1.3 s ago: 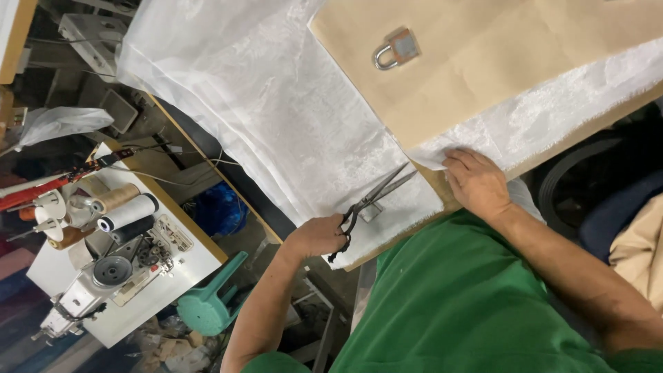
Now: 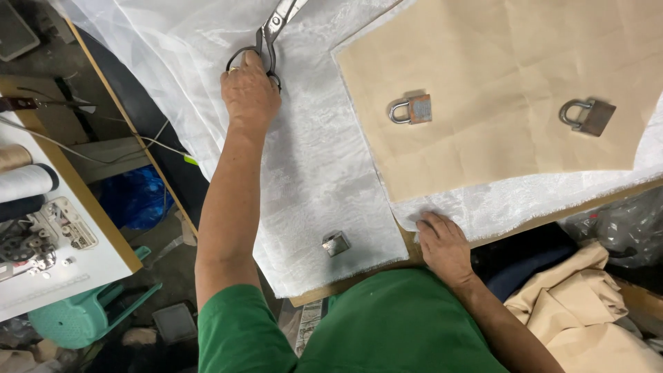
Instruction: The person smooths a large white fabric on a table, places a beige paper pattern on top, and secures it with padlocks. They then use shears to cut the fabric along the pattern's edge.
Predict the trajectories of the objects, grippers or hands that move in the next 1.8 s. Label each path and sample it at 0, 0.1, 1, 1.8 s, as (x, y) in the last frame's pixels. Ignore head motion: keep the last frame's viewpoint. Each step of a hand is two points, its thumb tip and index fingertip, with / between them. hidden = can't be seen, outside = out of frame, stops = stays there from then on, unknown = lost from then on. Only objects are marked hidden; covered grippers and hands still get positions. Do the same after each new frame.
large metal shears with black handles: (269, 35) (269, 36) (338, 239) (355, 223)
left hand: (268, 77)/(255, 71) (269, 79)/(254, 72) (311, 271)/(308, 260) (330, 244)/(322, 244)
right hand: (423, 230)/(418, 223) (423, 230)/(418, 223) (420, 229)/(416, 224) (410, 238)/(418, 227)

